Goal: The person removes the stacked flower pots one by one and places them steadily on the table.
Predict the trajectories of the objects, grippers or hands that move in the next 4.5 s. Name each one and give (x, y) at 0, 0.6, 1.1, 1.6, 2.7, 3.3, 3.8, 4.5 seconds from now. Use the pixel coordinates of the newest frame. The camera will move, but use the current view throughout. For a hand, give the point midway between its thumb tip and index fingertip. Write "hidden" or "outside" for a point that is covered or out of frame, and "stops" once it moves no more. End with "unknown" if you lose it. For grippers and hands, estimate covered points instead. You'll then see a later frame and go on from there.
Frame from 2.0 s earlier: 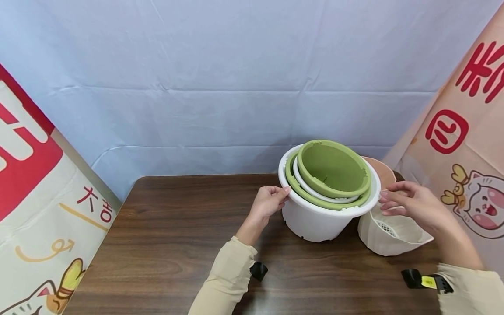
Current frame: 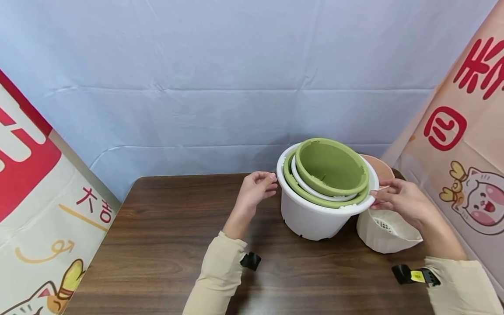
left hand: (281, 176) (293, 169) (304, 168) (305, 165) (306, 166) stops

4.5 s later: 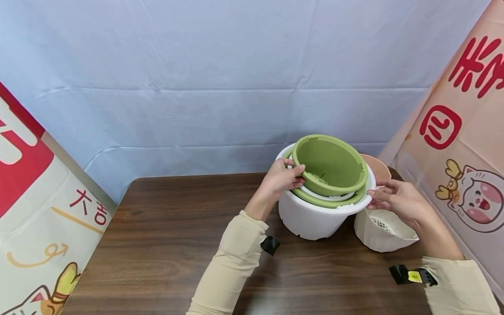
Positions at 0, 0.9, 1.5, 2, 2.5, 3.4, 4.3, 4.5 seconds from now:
small green flower pot: (329, 167) (331, 163) (334, 152) (330, 138) (308, 128) (258, 131) (241, 150) (240, 157)
left hand: (306, 166) (307, 163) (304, 152) (297, 145) (274, 141) (232, 143) (222, 156) (223, 162)

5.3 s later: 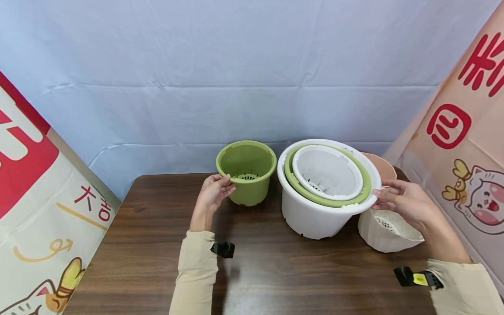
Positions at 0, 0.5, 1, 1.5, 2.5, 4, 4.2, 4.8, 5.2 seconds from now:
left hand: (234, 176) (238, 181) (242, 181) (243, 181) (238, 175) (271, 168) (276, 167) (290, 164) (298, 162)

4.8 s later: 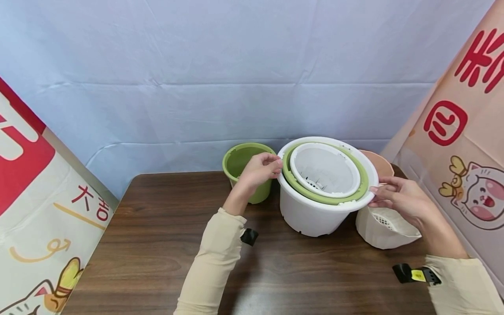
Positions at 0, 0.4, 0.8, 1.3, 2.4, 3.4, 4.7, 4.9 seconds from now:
left hand: (288, 162) (295, 160) (297, 159) (298, 160) (297, 160) (297, 158) (302, 159) (302, 159)

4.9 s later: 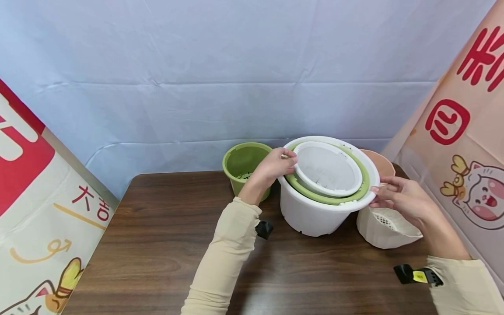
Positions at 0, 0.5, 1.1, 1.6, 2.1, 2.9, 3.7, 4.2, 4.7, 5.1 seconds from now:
small white flower pot with yellow label: (326, 171) (327, 169) (325, 168) (325, 166) (326, 166) (329, 159) (330, 146) (329, 135) (309, 131) (283, 129)
left hand: (302, 158) (300, 157) (298, 155) (299, 155) (300, 154) (299, 145) (295, 135) (289, 129) (269, 128) (244, 129)

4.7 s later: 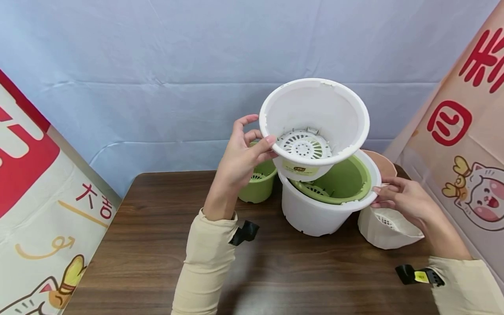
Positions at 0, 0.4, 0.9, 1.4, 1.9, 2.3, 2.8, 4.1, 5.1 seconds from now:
small white flower pot with yellow label: (312, 130) (286, 129) (258, 132) (237, 139) (217, 147) (204, 154) (197, 161) (199, 180) (196, 183)
left hand: (272, 127) (248, 128) (222, 132) (204, 140) (186, 148) (175, 155) (170, 162) (179, 180) (176, 184)

